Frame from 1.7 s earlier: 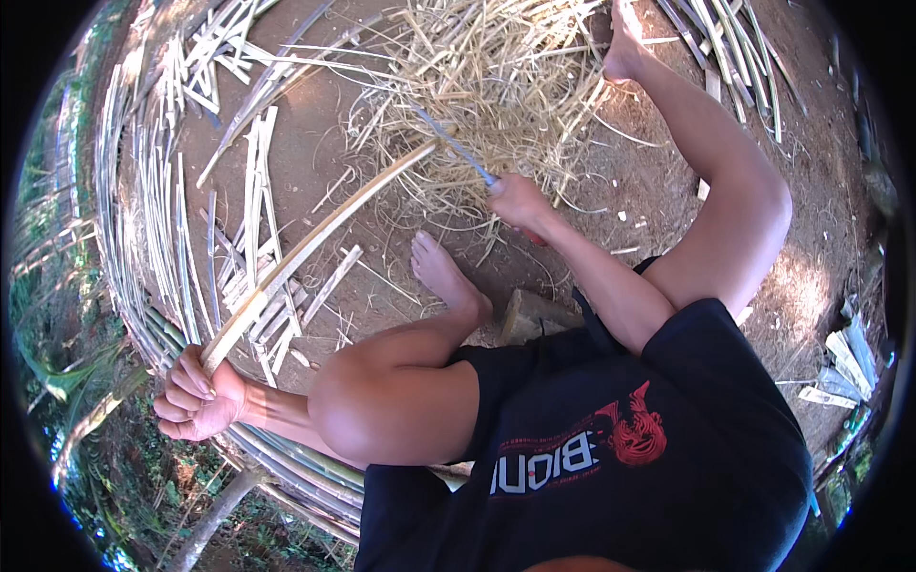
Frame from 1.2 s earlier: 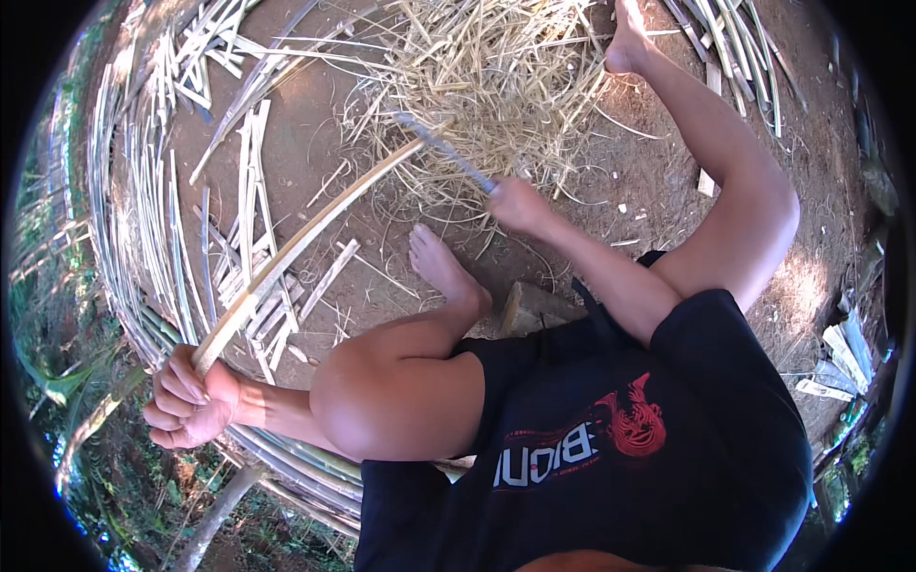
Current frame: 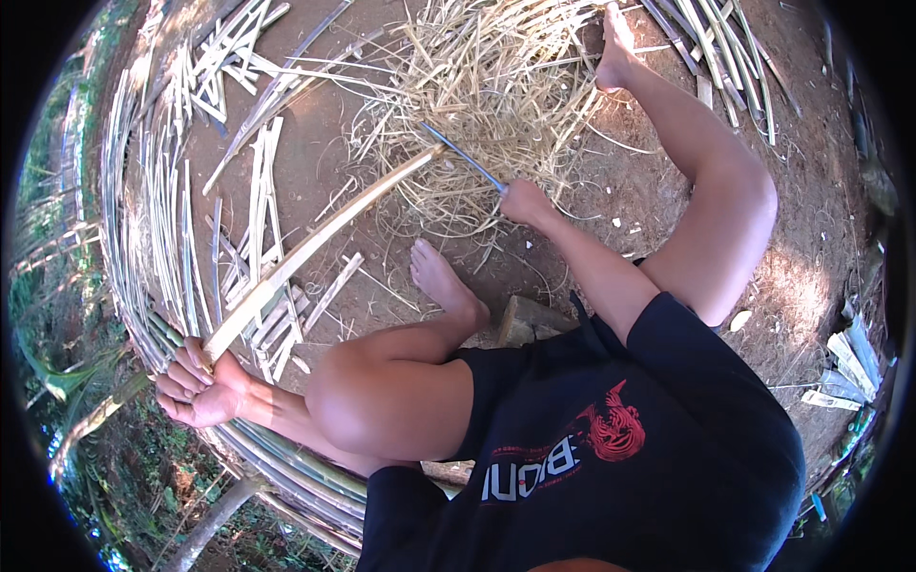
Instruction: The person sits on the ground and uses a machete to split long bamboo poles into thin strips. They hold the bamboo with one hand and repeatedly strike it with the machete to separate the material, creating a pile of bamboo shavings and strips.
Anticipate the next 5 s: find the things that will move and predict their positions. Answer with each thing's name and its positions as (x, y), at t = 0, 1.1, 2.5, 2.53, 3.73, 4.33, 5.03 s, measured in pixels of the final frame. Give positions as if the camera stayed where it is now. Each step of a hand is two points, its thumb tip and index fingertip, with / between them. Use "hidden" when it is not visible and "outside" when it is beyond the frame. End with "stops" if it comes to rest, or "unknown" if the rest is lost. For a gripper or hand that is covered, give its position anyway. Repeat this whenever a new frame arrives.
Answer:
long split bamboo strip: (315, 240) (308, 247) (306, 235) (302, 237) (309, 235) (301, 239) (233, 292)
machete with wooden handle: (478, 169) (414, 218) (433, 192) (414, 205) (419, 210) (461, 176) (480, 181)
left hand: (157, 397)/(189, 401) (155, 389)/(181, 400) (147, 390)/(163, 352) (147, 388)/(163, 349) (156, 390)/(182, 361) (147, 392)/(171, 364) unknown
right hand: (504, 201)/(507, 200) (472, 229)/(469, 223) (469, 227)/(471, 221) (459, 233)/(460, 226) (473, 228)/(468, 216) (501, 201)/(504, 198) (430, 229)/(430, 226)

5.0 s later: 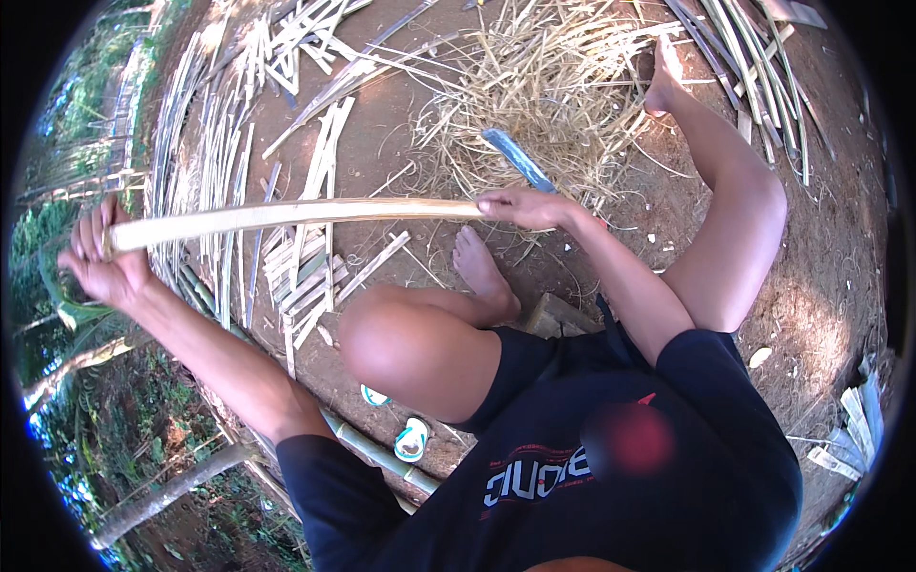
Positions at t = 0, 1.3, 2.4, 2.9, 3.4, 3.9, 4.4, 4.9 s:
long split bamboo strip: (293, 212) (298, 63) (309, 102) (320, 128) (322, 137) (319, 142) (326, 140) (332, 153)
machete with wooden handle: (532, 173) (531, 175) (492, 201) (373, 156) (469, 147) (518, 165) (432, 162) (513, 163)
left hand: (55, 257)/(86, 267) (160, 97)/(166, 88) (159, 115)/(165, 101) (189, 134)/(196, 119) (180, 166)/(188, 152) (172, 168)/(180, 161) (183, 171)/(189, 166) (180, 194)/(189, 189)
right hand: (481, 207)/(481, 208) (554, 183)/(565, 186) (537, 273)/(544, 253) (447, 223)/(448, 198) (511, 207)/(509, 198) (538, 211)/(542, 203) (478, 221)/(480, 211) (541, 204)/(540, 199)

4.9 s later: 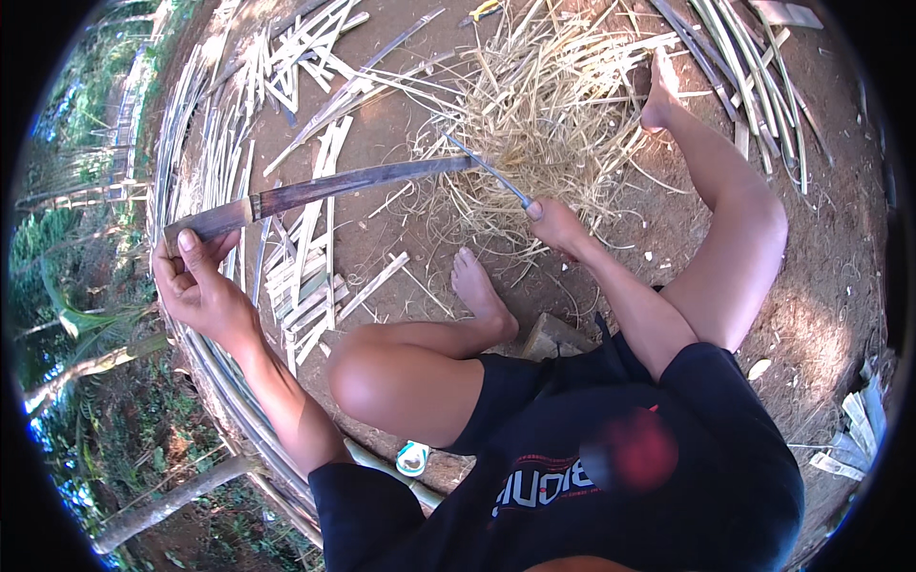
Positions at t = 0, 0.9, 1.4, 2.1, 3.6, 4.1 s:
long split bamboo strip: (323, 186) (316, 163) (323, 173) (324, 171) (336, 188) (334, 191)
machete with wooden handle: (505, 183) (368, 197) (429, 199) (522, 186) (504, 189) (504, 198)
left hand: (178, 231)/(187, 223) (177, 193)/(178, 185) (178, 215)/(183, 207) (173, 214)/(179, 212) (181, 208)/(183, 220) (176, 216)/(177, 214)
right hand: (534, 223)/(533, 218) (441, 267)/(444, 252) (482, 246)/(479, 236) (536, 219)/(537, 217) (526, 221)/(524, 215) (516, 234)/(518, 226)

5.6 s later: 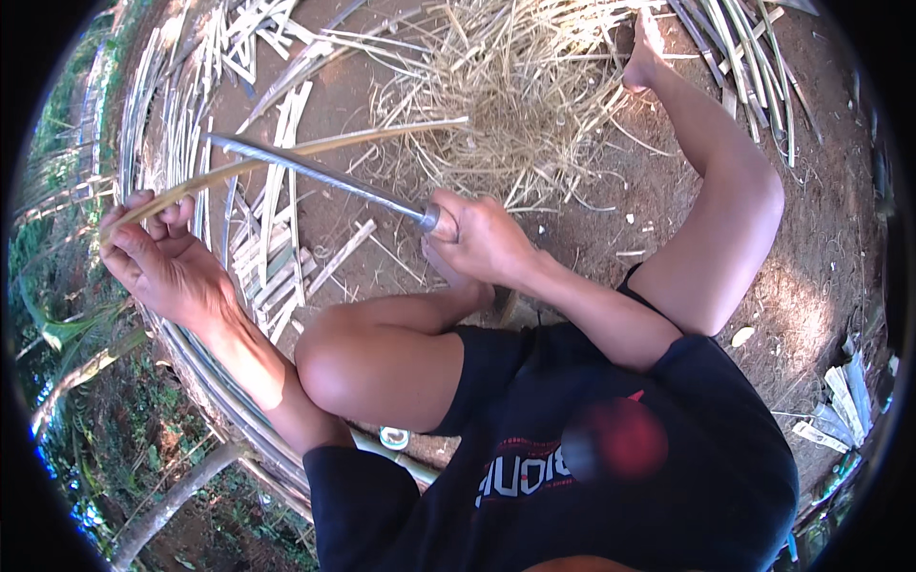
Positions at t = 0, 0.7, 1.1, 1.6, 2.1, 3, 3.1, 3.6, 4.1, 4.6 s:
long split bamboo strip: (283, 153) (285, 142) (287, 134) (286, 101) (280, 103) (302, 134) (306, 152) (360, 209) (376, 222) (371, 224)
machete with wooden handle: (355, 187) (394, 175) (384, 162) (426, 153) (504, 148) (509, 146) (502, 142) (486, 159) (487, 159) (486, 169)
left hand: (120, 239)/(125, 210) (91, 254)/(115, 198) (92, 233)/(118, 185) (90, 157)/(119, 124) (97, 152)/(122, 125) (125, 201)/(143, 197) (140, 232)/(155, 223) (261, 305)/(270, 302) (286, 313)/(293, 312) (362, 250)/(358, 251)
right hand: (438, 229)/(441, 220) (458, 205)/(457, 192) (457, 207)/(457, 199) (479, 190)/(478, 183) (521, 186)/(526, 187) (527, 176)/(531, 175) (508, 175)/(515, 179) (497, 178)/(506, 201) (498, 181)/(510, 201) (497, 193)/(508, 214)

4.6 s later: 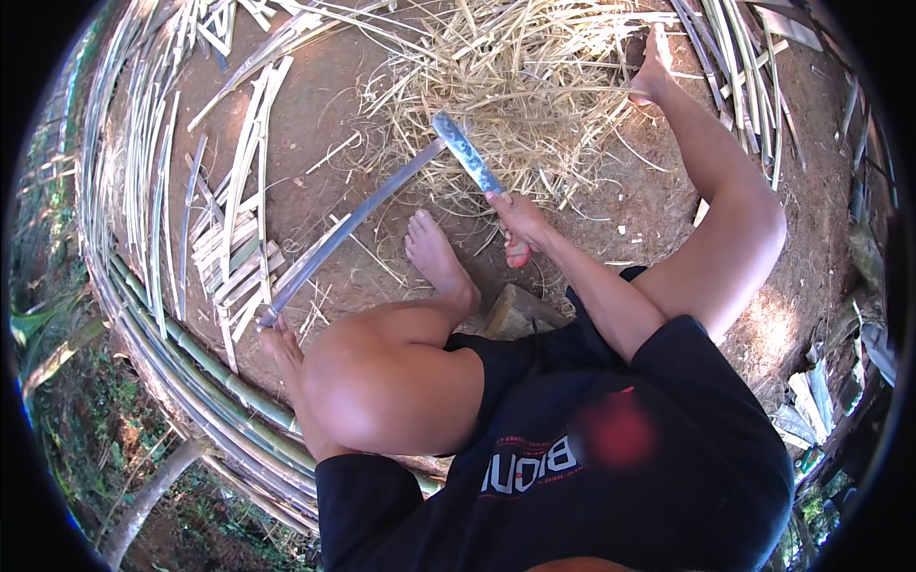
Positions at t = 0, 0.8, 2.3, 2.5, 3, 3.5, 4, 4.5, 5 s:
long split bamboo strip: (351, 222) (375, 221) (397, 216) (397, 219) (397, 220) (401, 212) (403, 214) (400, 216) (398, 220)
machete with wooden handle: (478, 169) (467, 190) (507, 150) (508, 159) (510, 144) (547, 119) (492, 176) (543, 124) (494, 161)
left hand: (341, 251)/(335, 251) (426, 220)/(426, 218) (407, 245)/(395, 234) stops
right hand: (489, 195)/(497, 216) (484, 210)/(495, 227) (518, 186)/(530, 197) (520, 184)/(534, 196) (520, 182)/(530, 195) (541, 162)/(547, 175) (517, 185)/(532, 198) (534, 167)/(541, 180) (523, 179)/(539, 191)

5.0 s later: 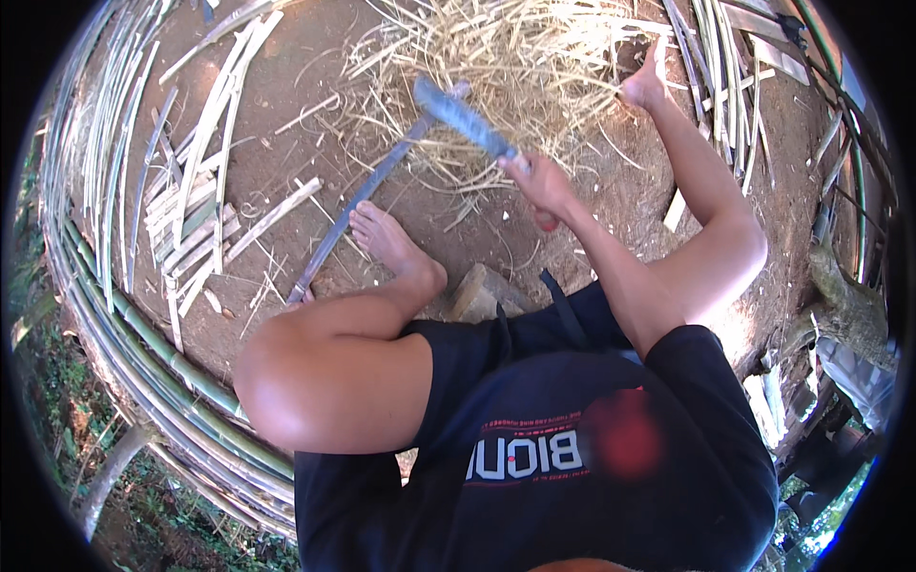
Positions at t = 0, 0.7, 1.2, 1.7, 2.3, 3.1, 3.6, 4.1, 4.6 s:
long split bamboo strip: (369, 184) (373, 181) (385, 172) (378, 165) (369, 171) (356, 179) (340, 184) (296, 164) (277, 103)
machete with wooden handle: (481, 134) (504, 110) (488, 162) (485, 166) (485, 166) (485, 166) (485, 166) (485, 166) (482, 141)
left hand: (377, 216)/(364, 202) (377, 214)/(363, 200) (382, 211)/(368, 198) (402, 209)/(389, 190) (401, 194)/(390, 172) (405, 199)/(394, 175) (407, 201)/(395, 178) (336, 187)/(322, 178) (61, 233)/(60, 210)
right hand: (509, 156)/(522, 171) (502, 151)/(513, 168) (493, 181)/(510, 188) (434, 184)/(453, 166) (352, 240)/(343, 210) (626, 329)/(583, 326) (649, 280)/(646, 264) (713, 259)/(724, 222) (479, 193)/(495, 170)

